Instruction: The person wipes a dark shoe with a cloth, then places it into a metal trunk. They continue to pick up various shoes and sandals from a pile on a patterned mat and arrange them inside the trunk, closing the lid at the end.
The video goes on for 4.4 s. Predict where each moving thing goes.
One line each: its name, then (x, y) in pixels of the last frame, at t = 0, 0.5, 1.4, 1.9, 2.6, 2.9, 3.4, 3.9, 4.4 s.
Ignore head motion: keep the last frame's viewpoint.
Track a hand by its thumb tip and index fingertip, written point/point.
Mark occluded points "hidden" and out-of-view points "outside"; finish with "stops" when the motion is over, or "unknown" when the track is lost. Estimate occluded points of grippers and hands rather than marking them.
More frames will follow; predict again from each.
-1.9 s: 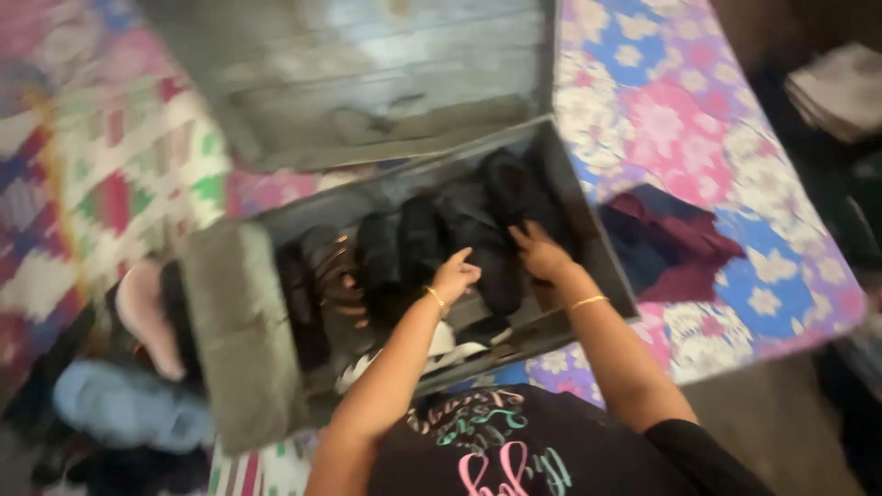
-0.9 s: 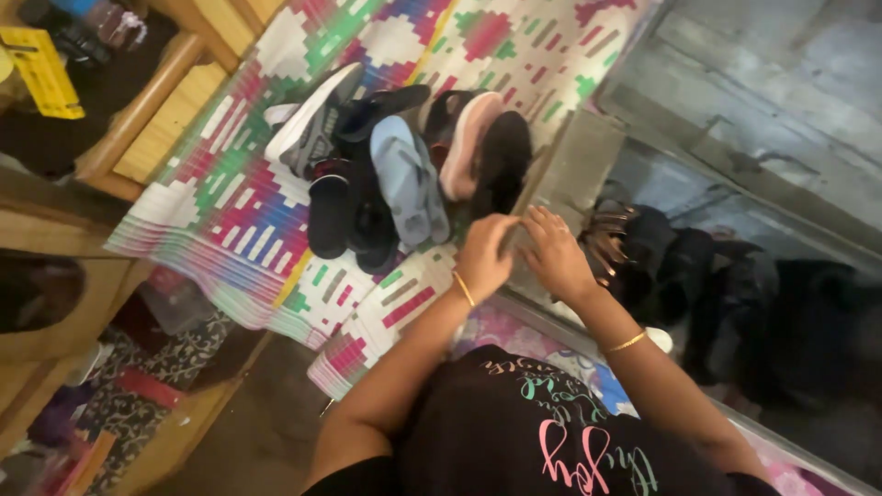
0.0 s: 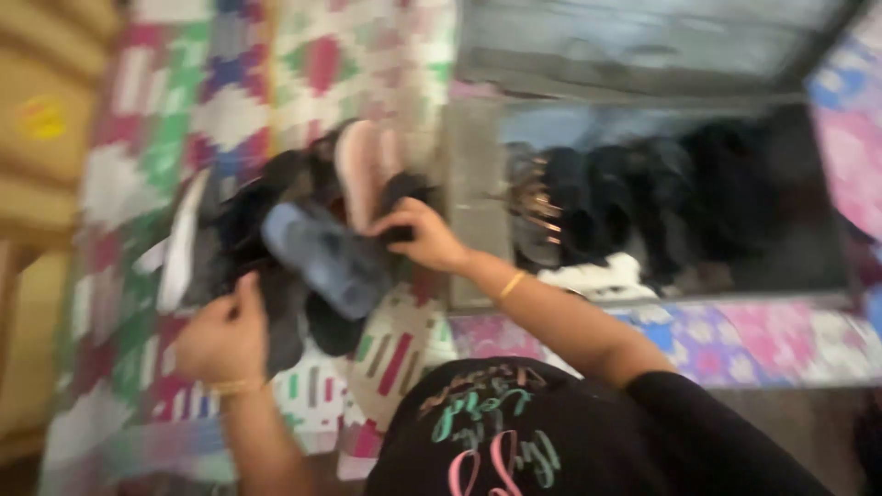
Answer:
black lace-up sneaker: (404, 207) (589, 221) (647, 190) (632, 192) (638, 194) (657, 177) (661, 174) (652, 185) (666, 201)
black lace-up sneaker: (276, 314) (499, 219) (634, 188) (595, 191) (589, 196) (588, 192) (608, 203) stops
left hand: (250, 279)/(236, 310) (446, 212)/(426, 266) (633, 266)/(634, 245) (589, 235)/(553, 218) (579, 242)/(561, 223) (580, 241)/(562, 220) (564, 248)/(557, 232) (568, 252)/(550, 234) (560, 247)/(546, 219)
right hand: (392, 253)/(378, 232) (603, 267)/(614, 229) (665, 283)/(666, 273) (656, 232)/(678, 200) (662, 223)/(664, 188) (671, 203)/(685, 168) (625, 232)/(623, 186) (627, 253)/(631, 217) (566, 249)/(559, 212)

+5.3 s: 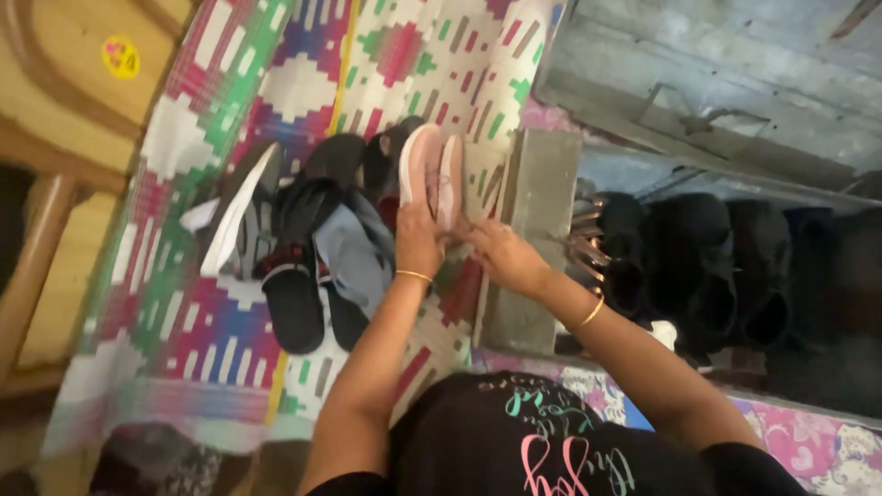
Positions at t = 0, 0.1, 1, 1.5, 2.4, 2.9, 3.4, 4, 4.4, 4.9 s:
pink sneaker: (419, 172) (418, 170) (414, 168) (446, 168) (551, 250) (606, 294) hidden hidden hidden hidden
pink sneaker: (451, 182) (451, 182) (446, 180) (560, 175) (619, 305) (637, 284) (637, 278) (597, 209) stops
left hand: (447, 239)/(422, 197) (440, 214)/(404, 190) (422, 215)/(397, 207) (432, 212)/(415, 180) (568, 341)/(552, 273) (595, 302)/(582, 256) (621, 280)/(621, 290) (553, 215)/(564, 246) (598, 262)/(626, 213) (604, 291)/(614, 234)
right hand: (475, 258)/(466, 235) (470, 252)/(455, 228) (438, 209)/(451, 192) (568, 211)/(556, 185) (611, 355)/(624, 335) (662, 319)/(641, 293) (675, 304)/(675, 260) (664, 226)/(685, 202) (632, 239)/(635, 210) (630, 264)/(637, 222)

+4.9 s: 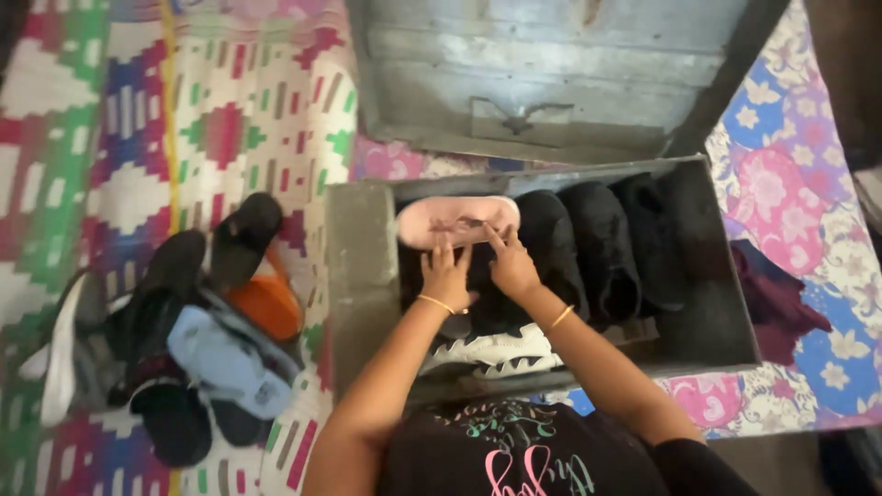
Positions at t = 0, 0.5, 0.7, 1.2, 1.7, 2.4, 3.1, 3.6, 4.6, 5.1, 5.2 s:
pink sneaker: (458, 222) (498, 208) stops
black slide sandal: (165, 287) (165, 287) (165, 287) (165, 287) (197, 252) (245, 263) (506, 294) (493, 313) (456, 278) (460, 316) (460, 316)
black slide sandal: (244, 240) (244, 240) (244, 240) (244, 240) (284, 223) (287, 217) (514, 233) (501, 323) (461, 283) hidden hidden
left hand: (476, 298)/(468, 242) (399, 317)/(372, 273) (375, 326)/(336, 295) (232, 282)/(183, 270) (225, 272)/(189, 271) (278, 268)/(249, 259) (495, 317)/(459, 269) (497, 328)/(455, 308) (487, 334)/(475, 295) (388, 333)/(375, 303) (364, 333)/(345, 308)
right hand: (495, 265)/(486, 225) (399, 301)/(382, 261) (377, 317)/(368, 289) (312, 299)/(315, 272) (293, 246)/(304, 257) (338, 305)/(331, 276) (504, 333)/(529, 269) (498, 330)/(499, 314) (477, 306)/(465, 290) (387, 320)/(362, 300) (367, 333)/(339, 310)

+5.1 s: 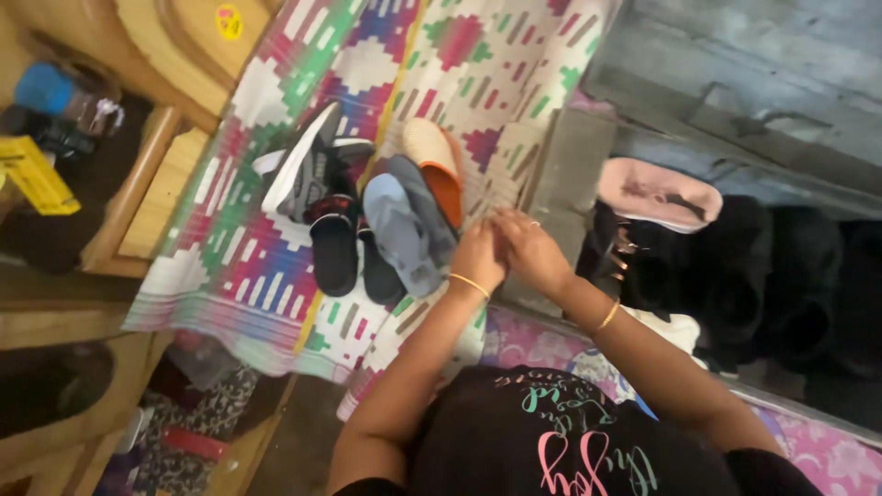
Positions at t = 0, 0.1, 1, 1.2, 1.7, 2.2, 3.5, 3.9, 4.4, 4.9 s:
light blue flip-flop: (400, 234) (400, 234) (385, 251) (349, 227) (466, 195) (546, 181) (760, 363) (732, 389) (712, 389) (821, 477)
light blue flip-flop: (427, 209) (427, 209) (426, 212) (426, 162) (583, 217) (642, 311) (791, 366) (738, 381) (716, 380) (823, 469)
left hand: (497, 257)/(499, 226) (471, 250)/(467, 221) (380, 263)/(388, 250) (362, 251)/(354, 225) (462, 214)/(480, 192) (528, 181)/(558, 167) (669, 327)/(663, 246) (674, 383)/(674, 368) (663, 382)/(650, 362) (686, 349)/(688, 316)
right hand: (507, 242)/(496, 215) (482, 247)/(470, 216) (443, 223)/(451, 212) (445, 201)/(449, 175) (521, 276)/(551, 226) (720, 367)/(702, 313) (818, 388)/(818, 337) (765, 423)/(771, 385) (737, 422)/(734, 372) (692, 345)/(702, 314)

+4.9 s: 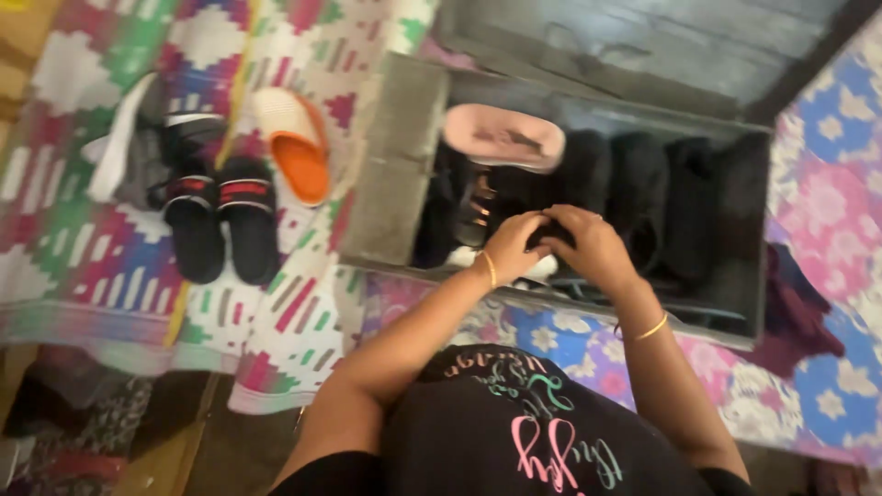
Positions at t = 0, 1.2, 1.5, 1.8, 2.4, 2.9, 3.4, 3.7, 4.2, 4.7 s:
black Puma slide: (194, 223) (244, 244) (219, 239) (193, 255) (345, 197) (456, 198) (433, 157) (397, 120) (451, 150) (411, 161)
black Puma slide: (248, 218) (281, 239) (307, 246) (279, 233) (422, 225) (549, 247) (578, 264) (500, 294) (462, 297) (447, 299)
left hand: (551, 249)/(548, 219) (274, 268)/(246, 277) (242, 264)/(243, 258) (219, 304)/(220, 276) (350, 244)/(339, 208) (434, 262)/(465, 234) (427, 184)/(454, 168) (409, 174)/(408, 118) (398, 169)/(423, 137) (363, 200)/(402, 184)
right hand: (546, 241)/(551, 212) (291, 258)/(307, 213) (317, 252)/(338, 253) (300, 245)/(303, 220) (440, 239)/(438, 216) (550, 258)/(563, 228) (563, 277)/(617, 231) (537, 328)/(543, 251) (490, 301)/(510, 256) (466, 313)/(490, 247)

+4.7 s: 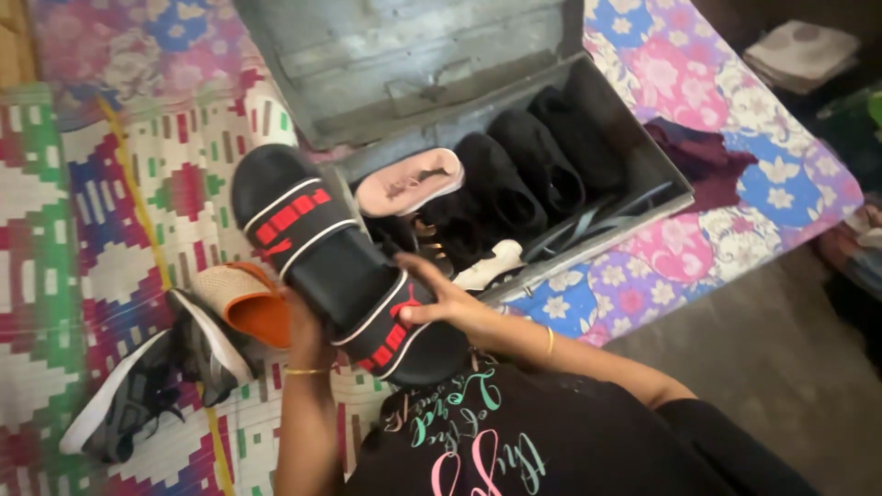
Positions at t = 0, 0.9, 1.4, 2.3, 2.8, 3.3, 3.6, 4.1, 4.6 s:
black Puma slide: (300, 234) (401, 236) (390, 240) (404, 228) (394, 253) (406, 247) (398, 239) (408, 269) (399, 260)
black Puma slide: (383, 314) (468, 255) (456, 263) (452, 267) (461, 277) (519, 252) (550, 165) (446, 225) (440, 233)
left hand: (280, 285)/(312, 256) (389, 280)/(376, 260) (412, 275)/(387, 222) (421, 268)/(390, 211) (401, 261)/(381, 223) (380, 239)/(377, 224) (414, 248)/(373, 213) (407, 272)/(399, 231) (411, 283)/(388, 225)
right hand: (405, 316)/(398, 257) (468, 256)/(442, 224) (456, 265)/(451, 235) (450, 275)/(453, 239) (463, 274)/(454, 246) (536, 245)/(505, 218) (532, 173)/(519, 172) (430, 239)/(414, 242) (456, 258)/(460, 201)

